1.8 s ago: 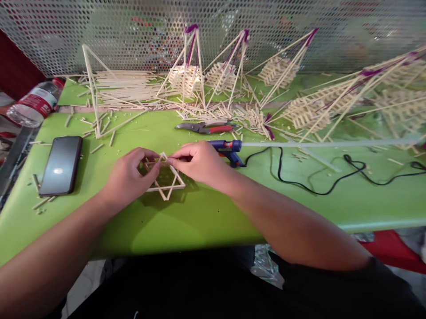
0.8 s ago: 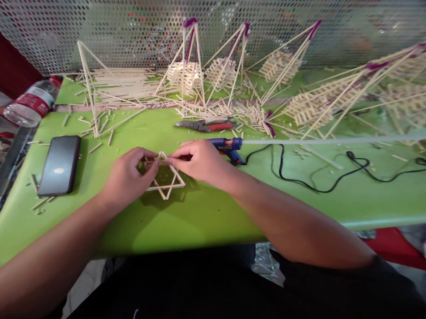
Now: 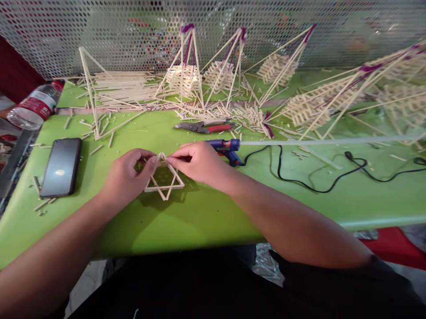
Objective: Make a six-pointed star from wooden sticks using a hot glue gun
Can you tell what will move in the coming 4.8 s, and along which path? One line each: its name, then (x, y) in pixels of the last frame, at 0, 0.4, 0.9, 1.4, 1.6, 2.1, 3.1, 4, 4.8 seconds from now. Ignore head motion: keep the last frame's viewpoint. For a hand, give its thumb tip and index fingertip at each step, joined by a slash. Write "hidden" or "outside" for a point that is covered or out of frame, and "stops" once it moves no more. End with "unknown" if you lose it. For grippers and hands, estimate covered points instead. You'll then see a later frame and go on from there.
blue hot glue gun: (225, 148) (225, 148) (225, 148) (225, 148) (225, 148) (225, 148) (245, 176) (209, 223) (207, 219)
left hand: (156, 160)/(155, 160) (147, 172)/(140, 168) (149, 194)/(144, 185) (150, 195)/(149, 188) (148, 193)/(148, 188) (148, 194)/(148, 177) (152, 196)/(161, 190) (152, 196)/(164, 190) (153, 195)/(165, 191)
right hand: (166, 160)/(167, 165) (176, 160)/(195, 180) (189, 190)/(183, 182) (186, 187)/(182, 185) (187, 187)/(182, 186) (223, 191)/(249, 202) (231, 180)/(226, 167) (217, 210)/(210, 209) (212, 208)/(219, 217)

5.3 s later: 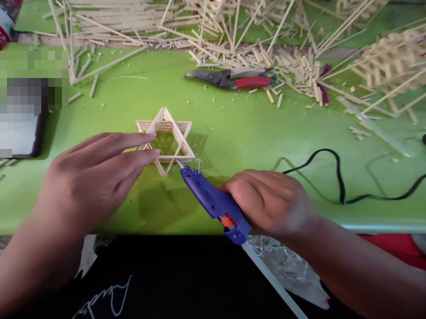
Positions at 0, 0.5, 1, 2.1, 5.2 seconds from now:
six-pointed wooden stick star: (165, 141) (165, 141) (163, 141) (156, 139) (163, 138)
blue hot glue gun: (215, 203) (214, 204) (214, 203) (270, 108) (224, 201)
left hand: (140, 167)/(162, 163) (138, 166)/(160, 164) (135, 164)/(157, 161) (159, 179)/(127, 124) (147, 174)/(161, 166)
right hand: (222, 189)/(230, 200) (225, 189)/(214, 184) (225, 189)/(221, 180) (241, 131)/(240, 139) (227, 185)/(232, 189)

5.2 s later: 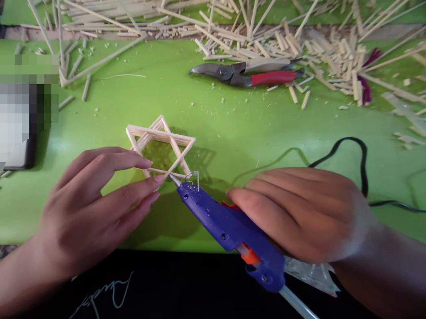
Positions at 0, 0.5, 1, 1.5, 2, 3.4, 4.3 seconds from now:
six-pointed wooden stick star: (160, 152) (154, 154) (155, 154) (150, 155) (148, 157) (156, 154) (158, 154)
blue hot glue gun: (230, 233) (286, 158) (280, 143) (274, 141) (261, 187) (238, 216) (236, 213)
left hand: (143, 192)/(158, 187) (145, 192)/(109, 119) (150, 184)/(120, 119) (140, 182)/(117, 135) (132, 183)/(128, 148) (125, 183)/(135, 181) (127, 184)/(140, 180)
right hand: (233, 208)/(239, 209) (249, 169)/(250, 152) (247, 160)/(245, 152) (249, 162)/(246, 158) (244, 185)/(233, 177) (244, 207)/(227, 191) (240, 199)/(227, 192)

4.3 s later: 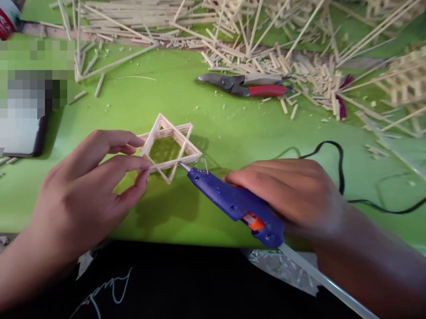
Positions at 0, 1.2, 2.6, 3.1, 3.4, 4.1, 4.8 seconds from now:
blue hot glue gun: (236, 205) (237, 204) (237, 205) (243, 163) (258, 132) (243, 154) (232, 148)
left hand: (135, 174)/(150, 169) (136, 174)/(151, 169) (136, 179)/(158, 172) (140, 179)/(148, 165) (181, 240)/(186, 219) (239, 243)/(235, 259) (250, 249)/(231, 258)
right hand: (239, 192)/(228, 186) (238, 188)/(247, 201) (237, 188)/(246, 201) (242, 173)/(237, 147) (253, 156)/(266, 112) (240, 167)/(254, 127) (233, 170)/(246, 125)

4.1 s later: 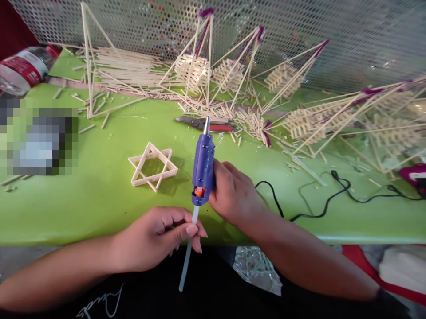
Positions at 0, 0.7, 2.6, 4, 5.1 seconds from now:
blue hot glue gun: (203, 168) (198, 165) hidden (198, 207) (195, 201)
left hand: (202, 223)/(204, 241) (205, 222)/(200, 238) (131, 188)/(137, 178) (138, 187)/(140, 184) (136, 186)/(140, 183)

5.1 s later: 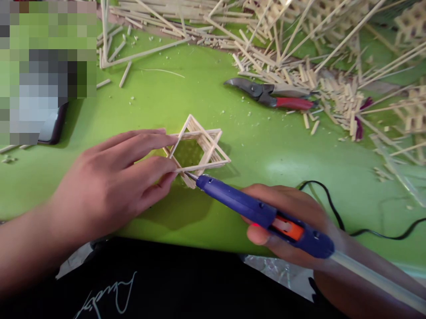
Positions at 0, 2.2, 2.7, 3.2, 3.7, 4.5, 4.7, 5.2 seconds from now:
blue hot glue gun: (262, 215) (263, 217) (257, 220) (273, 204) (289, 188) (297, 190) (307, 192) (266, 221)
left hand: (164, 176)/(172, 174) (164, 178)/(176, 173) (161, 178)/(172, 174) (160, 176)/(176, 137) (179, 195)/(174, 132) (185, 195)/(167, 130) (173, 176)/(175, 144) (187, 169)/(194, 170)
right hand: (245, 236)/(236, 216) (236, 235)/(235, 215) (235, 236)/(229, 212) unknown

